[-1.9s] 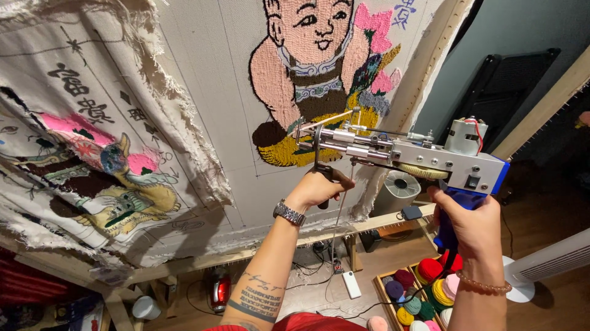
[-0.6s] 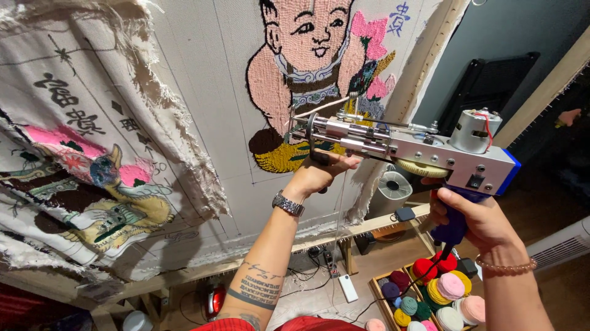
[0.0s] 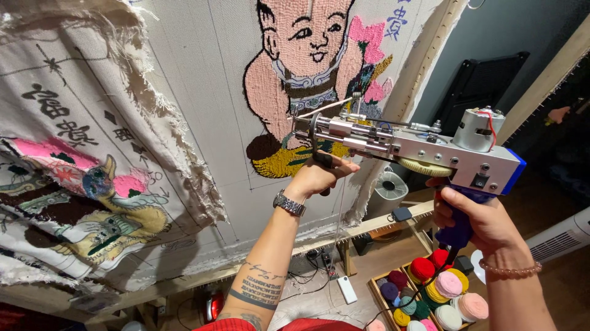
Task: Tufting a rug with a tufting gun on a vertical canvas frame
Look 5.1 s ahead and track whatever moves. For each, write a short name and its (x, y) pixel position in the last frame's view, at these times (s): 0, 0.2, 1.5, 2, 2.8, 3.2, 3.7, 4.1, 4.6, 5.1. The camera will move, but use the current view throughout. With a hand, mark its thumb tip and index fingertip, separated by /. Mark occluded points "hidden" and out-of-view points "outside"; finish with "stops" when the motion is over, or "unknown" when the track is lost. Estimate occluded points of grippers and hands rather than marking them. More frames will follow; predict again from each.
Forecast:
silver and blue tufting gun: (428, 153) (427, 152) (422, 40) (407, 36) (380, 58) (380, 45) (384, 41) (385, 36) (391, 24) (395, 21)
left hand: (354, 167)/(358, 167) (353, 167)/(357, 167) (356, 80)/(354, 80) (348, 73)/(345, 73) (329, 63)/(328, 68) (326, 54)/(326, 62) (326, 50)/(327, 58) (324, 45)/(325, 57) (324, 33)/(332, 45) (325, 26)/(333, 38)
right hand: (446, 193)/(430, 186) (444, 191)/(427, 184) (424, 82)/(436, 83) (404, 76)/(415, 81) (362, 80)/(369, 102) (362, 72)/(370, 93) (364, 67)/(372, 85) (367, 65)/(375, 83) (372, 61)/(385, 72) (375, 58)/(386, 73)

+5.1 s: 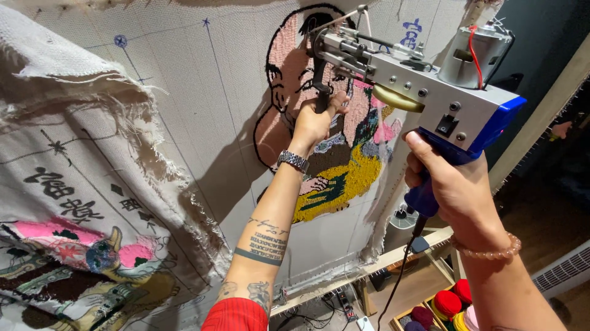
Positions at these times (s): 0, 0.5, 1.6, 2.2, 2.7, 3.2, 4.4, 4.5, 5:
silver and blue tufting gun: (421, 91) (436, 103) (422, 86) (489, 110) (520, 128) (468, 129) (402, 123) (404, 121) (404, 107)
left hand: (342, 93)/(348, 101) (361, 121)/(367, 111) (350, 93)/(351, 97) (392, 130)/(397, 134) (404, 144)/(413, 143) (392, 160)/(390, 160) (354, 125)/(349, 117) (356, 124)/(351, 115) (338, 126)/(343, 127)
right hand: (409, 137)/(424, 151) (429, 152)/(434, 152) (408, 134)/(415, 139) (492, 167)/(500, 159) (524, 189)/(502, 181) (479, 185)/(488, 173) (397, 160)/(410, 182) (397, 155)/(408, 177) (396, 147)/(408, 156)

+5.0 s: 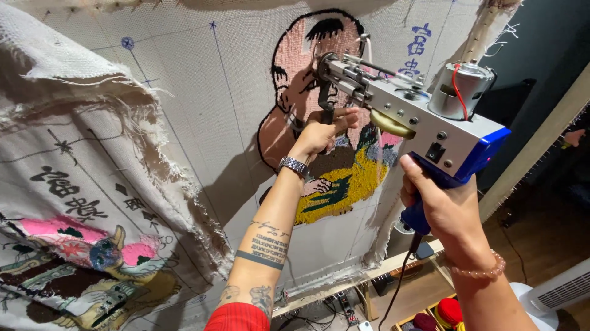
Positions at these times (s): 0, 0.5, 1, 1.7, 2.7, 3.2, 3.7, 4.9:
silver and blue tufting gun: (413, 116) (420, 111) (425, 109) (426, 106) (444, 102) (503, 149) (518, 170) (464, 146)
left hand: (345, 132)/(349, 133) (357, 116)/(361, 121) (358, 111)/(360, 126) (357, 107)/(355, 125) (367, 97)/(375, 100) (408, 141)/(408, 144) (420, 158)/(417, 161) (385, 161)/(390, 157)
right hand: (404, 160)/(416, 168) (411, 159)/(425, 168) (413, 153)/(427, 167) (413, 150)/(418, 154) (436, 150)/(439, 152) (503, 206)/(510, 192) (515, 222)/(492, 215) (466, 196)/(467, 188)

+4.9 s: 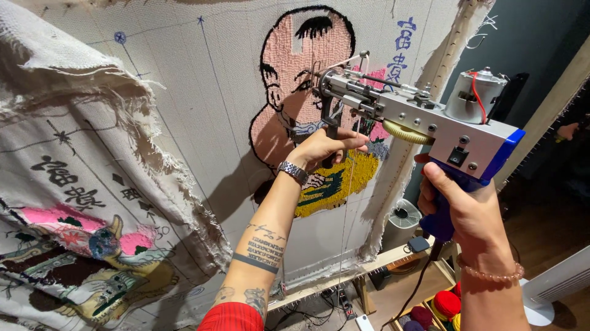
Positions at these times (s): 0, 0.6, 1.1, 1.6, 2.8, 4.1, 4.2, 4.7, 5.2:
silver and blue tufting gun: (429, 124) (379, 127) (379, 125) (382, 115) (381, 114) (399, 95) (403, 99) (431, 129) (463, 159)
left hand: (361, 142)/(367, 140) (339, 122)/(338, 116) (328, 122)/(326, 119) (335, 109)/(334, 108) (331, 105)/(331, 105) (334, 96)/(341, 106) (337, 104)/(351, 92) (363, 131)/(375, 115) (349, 123)/(345, 113)
right hand: (427, 167)/(430, 162) (363, 157)/(370, 195) (363, 151)/(369, 170) (366, 146)/(366, 153) (365, 144)/(366, 157) (384, 131)/(384, 127) (389, 138)/(386, 129) (422, 172)/(435, 169) (462, 202)/(467, 196)

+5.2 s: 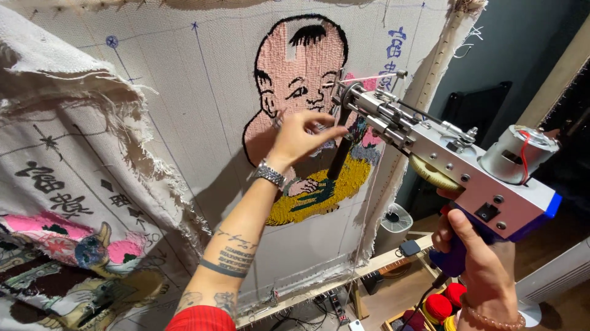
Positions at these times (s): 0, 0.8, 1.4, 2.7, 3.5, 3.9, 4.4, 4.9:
silver and blue tufting gun: (454, 168) (449, 178) (461, 182) (459, 185) (455, 186) (457, 190) (443, 152) (436, 145)
left hand: (343, 131)/(338, 121) (301, 92)/(301, 91) (324, 101)/(321, 101) (318, 86)/(314, 86) (317, 85)/(310, 84) (326, 116)/(323, 116) (358, 146)/(359, 131) (365, 147)/(370, 145)
right hand: (454, 211)/(459, 204) (448, 217)/(448, 223) (462, 221)/(463, 220) (457, 223)/(464, 216) (454, 227)/(458, 222) (454, 231)/(460, 223) (446, 195)/(452, 188) (438, 187)/(440, 181)

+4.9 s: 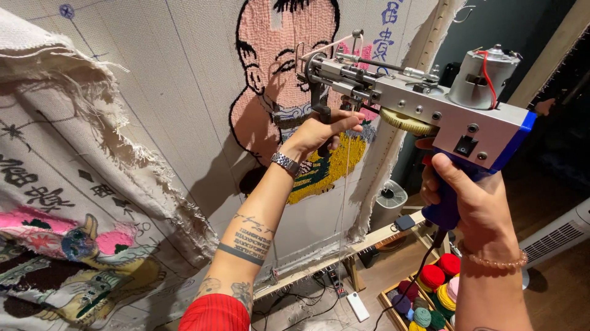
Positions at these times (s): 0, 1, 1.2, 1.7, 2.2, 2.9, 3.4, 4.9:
silver and blue tufting gun: (433, 112) (414, 102) (407, 100) (363, 108) (366, 99) (364, 100) (369, 98) (375, 78)
left hand: (357, 119)/(362, 117) (353, 124)/(352, 119) (350, 119)/(351, 115) (327, 103)/(321, 95) (328, 95)/(321, 93) (327, 95)/(320, 92) (326, 94)/(320, 91) (328, 79)/(322, 76)
right hand: (435, 158)/(437, 152) (415, 147)/(416, 141) (407, 144)/(412, 146) (356, 138)/(368, 160) (351, 136)/(359, 163) (346, 135)/(356, 167) (352, 136)/(357, 156) (362, 119)/(364, 137)

